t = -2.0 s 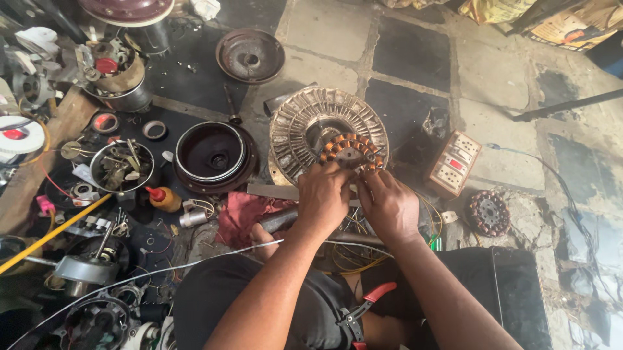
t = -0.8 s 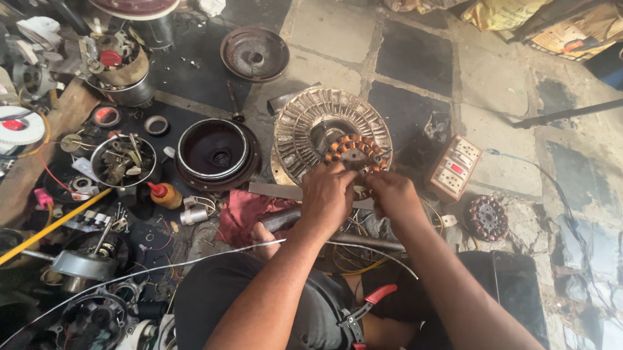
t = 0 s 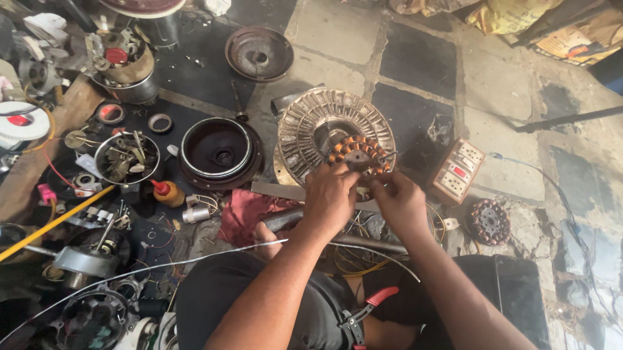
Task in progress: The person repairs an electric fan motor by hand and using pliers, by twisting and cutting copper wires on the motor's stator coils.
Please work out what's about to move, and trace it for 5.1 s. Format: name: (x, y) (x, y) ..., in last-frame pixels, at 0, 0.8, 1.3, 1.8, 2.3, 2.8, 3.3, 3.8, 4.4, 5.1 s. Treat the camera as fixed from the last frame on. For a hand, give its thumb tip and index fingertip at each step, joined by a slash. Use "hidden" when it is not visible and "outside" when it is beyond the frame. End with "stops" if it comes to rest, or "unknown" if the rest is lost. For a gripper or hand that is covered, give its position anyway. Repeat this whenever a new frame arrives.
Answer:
fan stator with orange copper coils and shaft: (358, 160) (359, 162) (357, 162) (356, 162) (358, 159) (358, 163) (357, 159) (348, 163) (345, 165) (354, 168)
left hand: (353, 189)/(359, 175) (351, 192)/(358, 181) (351, 189)/(359, 179) (351, 187)/(359, 178) (358, 189)/(360, 174) (370, 178)/(358, 169) (346, 171)/(344, 164) (341, 176)/(334, 161) (335, 171)/(333, 164) (346, 169)/(343, 165)
right hand: (373, 184)/(368, 188) (374, 185)/(371, 189) (368, 181)/(371, 178) (364, 185)/(368, 182) (369, 189)/(360, 183) (389, 252)/(384, 243) (389, 225)/(389, 211) (348, 171)/(346, 154) (346, 164)/(346, 156) (392, 150)/(404, 128)

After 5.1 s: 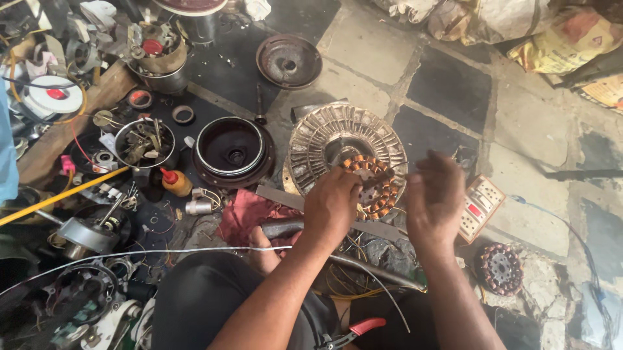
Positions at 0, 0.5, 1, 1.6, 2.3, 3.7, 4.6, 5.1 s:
left hand: (359, 186)/(357, 182) (367, 189)/(357, 187) (366, 191)/(362, 172) (362, 188)/(360, 183) (358, 201)/(361, 194) (363, 210)/(362, 204) (362, 199)/(358, 193) (365, 208)/(361, 202)
right hand: (408, 175)/(424, 155) (380, 183)/(377, 176) (384, 182)/(380, 175) (392, 214)/(401, 203) (373, 196)/(376, 196) (379, 208)/(371, 209) (376, 208)/(383, 196) (373, 209)/(376, 198)

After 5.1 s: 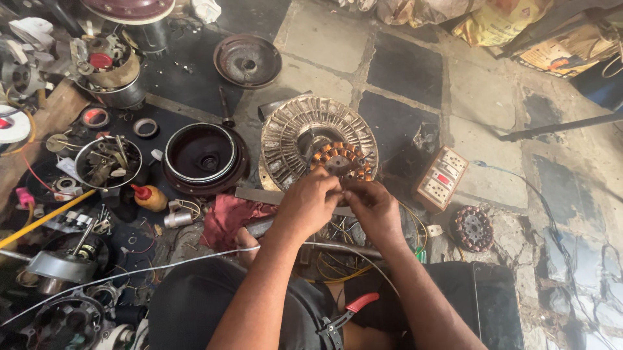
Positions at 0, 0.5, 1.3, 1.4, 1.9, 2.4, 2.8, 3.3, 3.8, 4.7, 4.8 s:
left hand: (341, 195)/(336, 190) (329, 198)/(337, 188) (334, 195)/(333, 193) (331, 196)/(332, 192) (327, 197)/(332, 185) (325, 203)/(330, 184) (328, 199)/(331, 185) (332, 197)/(331, 184) (347, 195)/(342, 182) (338, 187)/(332, 181) (337, 188)/(330, 183)
right hand: (348, 195)/(349, 184) (349, 188)/(338, 187) (349, 184)/(349, 190) (347, 184)/(346, 189) (345, 182)/(344, 191) (343, 187)/(341, 191) (344, 188)/(339, 187) (342, 184)/(342, 196) (354, 200)/(342, 195) (376, 217)/(368, 209) (376, 218)/(368, 209)

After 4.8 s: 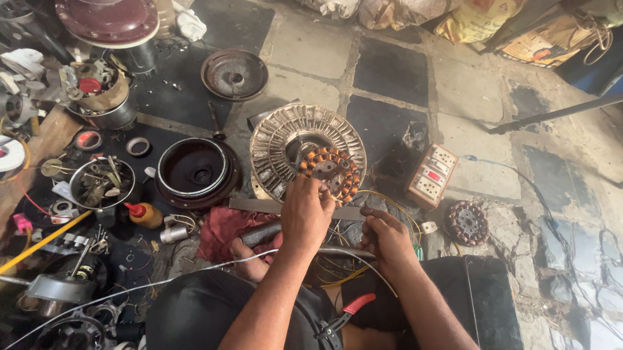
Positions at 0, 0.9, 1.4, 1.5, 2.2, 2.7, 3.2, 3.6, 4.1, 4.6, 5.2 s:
left hand: (328, 193)/(321, 188) (328, 188)/(319, 176) (330, 185)/(323, 180) (327, 196)/(313, 176) (316, 196)/(313, 190) (316, 196)/(319, 192) (309, 193)/(323, 190) (314, 200)/(322, 191) (322, 204)/(321, 194) (305, 200)/(324, 189) (321, 206)/(322, 189)
right hand: (370, 219)/(362, 212) (381, 227)/(372, 219) (379, 229)/(371, 221) (378, 229)/(369, 221) (316, 204)/(312, 198) (326, 199)/(320, 204) (333, 197)/(327, 204) (336, 197)/(331, 205) (328, 201)/(330, 203) (339, 188)/(334, 195) (333, 188)/(333, 196)

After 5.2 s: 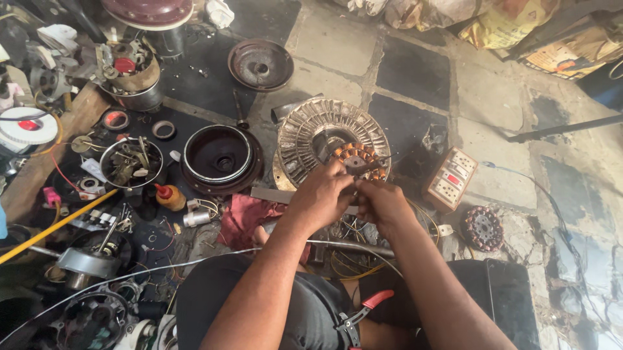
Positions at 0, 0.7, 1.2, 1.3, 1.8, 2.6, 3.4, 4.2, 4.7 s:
left hand: (351, 200)/(353, 182) (349, 192)/(350, 186) (343, 192)/(353, 187) (342, 194)/(354, 188) (343, 193)/(354, 187) (353, 197)/(355, 191) (364, 188)/(364, 180) stops
right hand: (361, 183)/(360, 190) (363, 195)/(361, 190) (366, 193)/(364, 189) (368, 191)/(369, 185) (370, 192)/(365, 194) (369, 189)/(366, 189) (364, 197)/(367, 194) (371, 194)/(375, 189) (367, 199)/(372, 198)

